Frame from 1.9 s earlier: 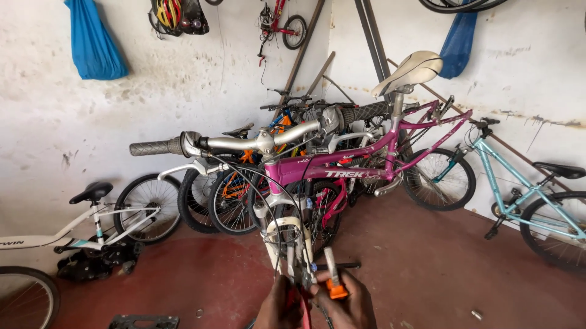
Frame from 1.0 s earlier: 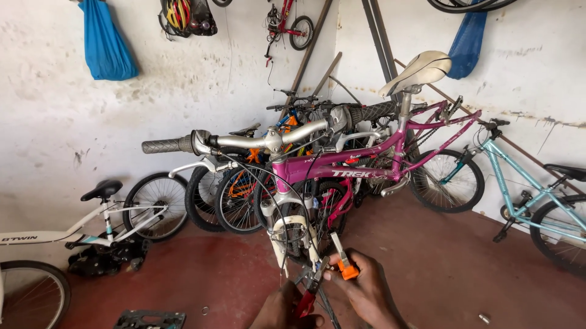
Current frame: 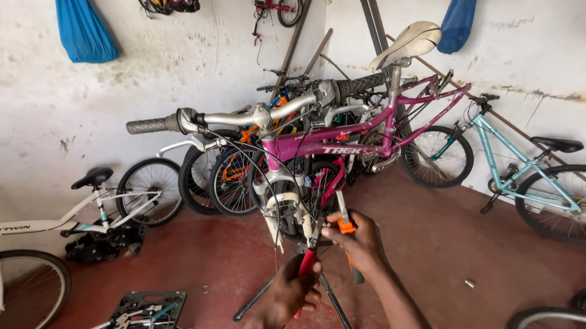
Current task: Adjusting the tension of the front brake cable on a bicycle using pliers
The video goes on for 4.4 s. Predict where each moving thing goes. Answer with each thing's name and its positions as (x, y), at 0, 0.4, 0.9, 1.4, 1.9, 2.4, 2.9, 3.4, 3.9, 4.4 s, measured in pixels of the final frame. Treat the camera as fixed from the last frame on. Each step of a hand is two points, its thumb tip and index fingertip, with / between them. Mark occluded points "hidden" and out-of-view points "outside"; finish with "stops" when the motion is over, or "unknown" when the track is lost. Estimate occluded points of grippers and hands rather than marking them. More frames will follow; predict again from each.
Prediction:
orange-handled pliers: (346, 225) (345, 273) (346, 245) (341, 239) (340, 236) (333, 250) (338, 249) (349, 251) (341, 255) (349, 251)
red-handled pliers: (309, 257) (310, 235) (308, 241) (307, 238) (304, 243) (313, 257) (315, 257) (305, 260) (320, 263) (317, 263)
left hand: (322, 263)/(319, 272) (320, 230)/(319, 246) (304, 259)/(306, 235) (299, 255)/(307, 235) (293, 263)/(304, 236) (313, 280)/(308, 256) (313, 286)/(311, 255) (297, 282)/(304, 255) (322, 290)/(319, 269) (308, 286)/(314, 262)
right hand: (324, 230)/(328, 221) (335, 257)/(325, 258) (334, 259)/(334, 259) (340, 245)/(328, 246) (342, 244)/(327, 257) (324, 256)/(320, 258) (332, 256)/(324, 258) (351, 245)/(342, 265) (330, 263)/(333, 267) (346, 253)/(342, 266)

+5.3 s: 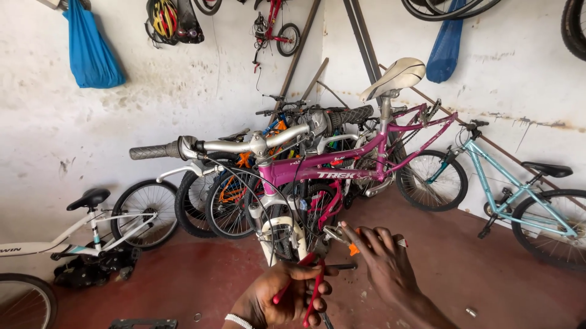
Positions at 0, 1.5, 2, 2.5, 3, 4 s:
orange-handled pliers: (352, 247) (341, 254) (343, 255) (341, 250) (336, 260) (306, 296)
red-handled pliers: (313, 263) (299, 282) (302, 282) (304, 271) (305, 274) (318, 284)
left hand: (321, 268)/(334, 274) (303, 298)/(320, 293) (301, 302)/(325, 298) (314, 295)/(328, 278) (313, 270)/(324, 272) (286, 272)/(336, 279)
right hand: (383, 259)/(346, 225) (373, 256)/(328, 236) (377, 256)/(332, 239) (368, 271)/(336, 234) (338, 281)/(341, 259) (318, 248)/(312, 238)

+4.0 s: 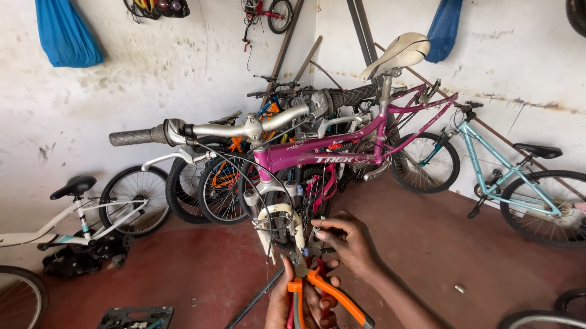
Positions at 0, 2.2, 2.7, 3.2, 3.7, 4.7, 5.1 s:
orange-handled pliers: (307, 281) (316, 269) (340, 248) (341, 252) (333, 254) (325, 255) (313, 258)
red-handled pliers: (319, 270) hidden (291, 262) (287, 263) (286, 264) (283, 267) (284, 269)
left hand: (285, 258)/(337, 264) (302, 242)/(326, 257) (273, 250)/(316, 267) (272, 250)/(310, 274) (272, 251)/(309, 278) (267, 250)/(304, 281) (270, 250)/(303, 275)
right hand: (318, 233)/(312, 222) (320, 305)/(326, 255) (345, 261)/(337, 255) (361, 250)/(334, 263) (357, 247)/(328, 266) (345, 248)/(316, 264) (330, 251)/(303, 268)

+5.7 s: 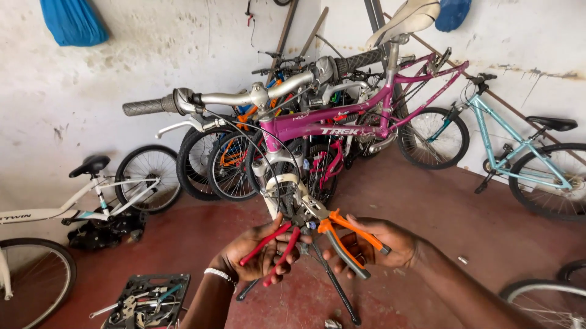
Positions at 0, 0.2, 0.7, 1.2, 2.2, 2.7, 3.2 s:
orange-handled pliers: (330, 222) (322, 216) (333, 212) (327, 214) (340, 226) (325, 215) (318, 231)
red-handled pliers: (291, 230) (298, 225) (294, 225) (303, 222) (303, 238) (310, 231) (299, 251)
left hand: (278, 213)/(312, 241) (285, 210)/(316, 234) (279, 211)/(317, 237) (292, 207)/(317, 239) (287, 221)/(324, 248) (296, 214)/(329, 240) (298, 216)/(332, 252)
right hand: (348, 216)/(320, 230) (335, 217)/(309, 232) (355, 208)/(324, 223) (342, 209)/(315, 223) (354, 216)/(331, 241) (337, 212)/(321, 241) (333, 230)/(323, 255)

